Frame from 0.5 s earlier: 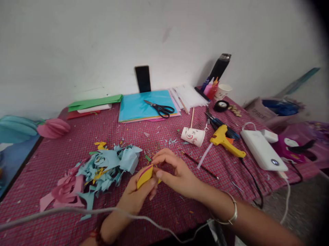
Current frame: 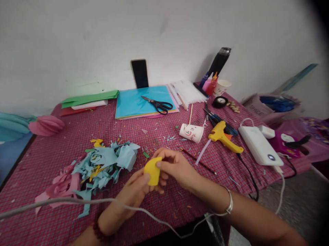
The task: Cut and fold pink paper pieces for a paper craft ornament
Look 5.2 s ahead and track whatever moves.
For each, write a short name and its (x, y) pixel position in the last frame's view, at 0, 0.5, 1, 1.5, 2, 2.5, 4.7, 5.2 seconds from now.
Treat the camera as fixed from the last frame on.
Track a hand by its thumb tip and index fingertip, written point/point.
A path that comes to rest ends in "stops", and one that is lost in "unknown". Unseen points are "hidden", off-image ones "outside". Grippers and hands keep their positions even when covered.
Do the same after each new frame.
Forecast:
folded yellow paper piece: (153, 171) (156, 167) (156, 170) (150, 172) (146, 179) (152, 186) (83, 183) (45, 187)
curved yellow paper offcut: hidden hidden hidden hidden hidden hidden (150, 181) (146, 175)
left hand: (153, 172)/(162, 172) (154, 177)/(160, 177) (148, 169)/(160, 179) (157, 173)/(155, 179) (157, 175)/(153, 182) (152, 178)/(150, 177) (96, 175)/(102, 174) unknown
right hand: (156, 165)/(158, 164) (157, 160)/(160, 160) (155, 162)/(156, 164) (155, 172)/(157, 174) (151, 177)/(156, 180) (154, 174)/(153, 171) (160, 183)/(153, 185) (154, 175)/(153, 179)

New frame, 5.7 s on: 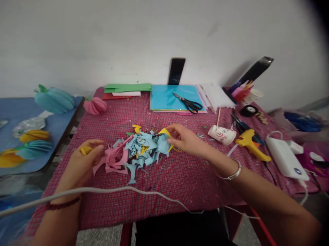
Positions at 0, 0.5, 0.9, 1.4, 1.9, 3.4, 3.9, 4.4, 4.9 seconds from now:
folded yellow paper piece: (86, 150) (122, 154) (138, 148) (140, 153) (120, 137) (120, 127) (128, 132) (98, 121) (98, 119)
bunch of blue and pink paper scraps: (135, 150) (138, 147) (142, 145) (146, 145) (170, 122) (164, 128) stops
small green paper leaf: hidden hidden hidden hidden (138, 132) (139, 133) (129, 121) (120, 111) (121, 111)
green paper leaf: hidden hidden hidden hidden (132, 133) (132, 133) (133, 132) (111, 116) (112, 116)
left hand: (106, 146)/(102, 145) (130, 158)/(125, 142) (140, 150)/(140, 148) (138, 153)/(144, 147) (125, 135)/(128, 135) (127, 130)/(129, 130) (130, 131)/(128, 132) (103, 122)/(107, 120) (105, 118)/(104, 117)
right hand: (170, 140)/(168, 131) (158, 158)/(146, 127) (148, 150)/(140, 136) (149, 152)/(147, 142) (172, 126)/(175, 113) (141, 131)/(139, 132) (140, 115)/(138, 116) (128, 110)/(123, 112) (152, 133)/(150, 134)

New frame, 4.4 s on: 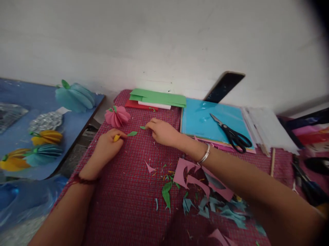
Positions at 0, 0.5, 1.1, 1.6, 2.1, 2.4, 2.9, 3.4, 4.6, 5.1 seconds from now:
small green paper stem: hidden (176, 184) (176, 184) (176, 180) (141, 133) stops
green paper leaf: (167, 187) (167, 187) (167, 187) (167, 187) (167, 187) (167, 187) (167, 187) (167, 187) (167, 190) (147, 134)
left hand: (122, 141)/(127, 138) (125, 136)/(124, 133) stops
right hand: (154, 131)/(147, 131) (182, 174)/(178, 174) (183, 189)/(186, 188) (181, 180)/(182, 184) (151, 131)/(149, 132) (176, 158)/(174, 160) (183, 177)/(182, 181) (190, 175)/(187, 174) (169, 188)/(168, 189) (150, 136)/(149, 137)

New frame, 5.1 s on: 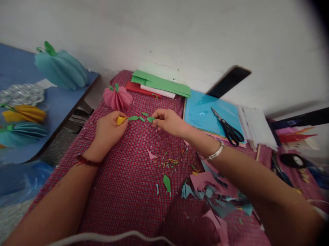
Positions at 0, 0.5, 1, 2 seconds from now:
green paper leaf: (151, 120) (145, 117) (145, 117) hidden
pointed green paper leaf: (167, 183) (167, 183) (169, 185) (142, 119)
right hand: (154, 123)/(153, 123) (162, 151)/(159, 154) (172, 183)/(168, 187) (175, 119)/(172, 117)

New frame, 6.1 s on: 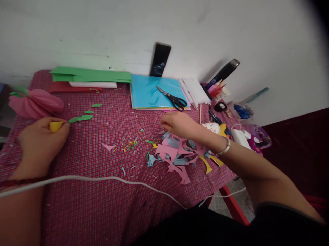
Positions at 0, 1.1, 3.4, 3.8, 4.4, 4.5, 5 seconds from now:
folded yellow paper piece: hidden (58, 126) hidden (123, 140) (188, 169) (189, 174) (179, 149)
bunch of blue and pink paper scraps: (177, 150) (172, 156) (195, 137) (199, 137) (210, 133) stops
right hand: (163, 126)/(164, 127) (144, 146)/(146, 145) (205, 118)/(210, 113) (196, 123)/(200, 118) (211, 122)/(212, 118) (211, 121)/(213, 118) (211, 123)/(214, 121)

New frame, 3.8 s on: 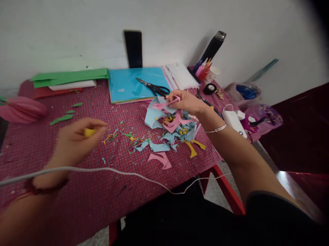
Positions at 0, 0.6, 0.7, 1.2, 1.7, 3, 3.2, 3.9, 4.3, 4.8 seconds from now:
folded yellow paper piece: (89, 132) (168, 154) (170, 159) (156, 136) (151, 131) (32, 111) outside (82, 142) (122, 137) (124, 134)
bunch of blue and pink paper scraps: (172, 122) (186, 117) (187, 117) (187, 117) (187, 117) (182, 122) (182, 121) stops
left hand: (104, 129)/(104, 127) (171, 154)/(173, 149) (171, 160)/(176, 150) (162, 138)/(160, 138) (158, 134)/(157, 135) (42, 111)/(41, 107) (23, 111)/(22, 106) (97, 142)/(92, 146) (128, 138)/(128, 137) (135, 134)/(129, 137)
right hand: (169, 108)/(172, 103) (186, 105)/(189, 101) (187, 104)/(190, 101) (187, 107)/(190, 104) (188, 108)/(192, 105) (186, 108)/(191, 108) (186, 108)/(191, 108) (185, 108)/(191, 106) stops

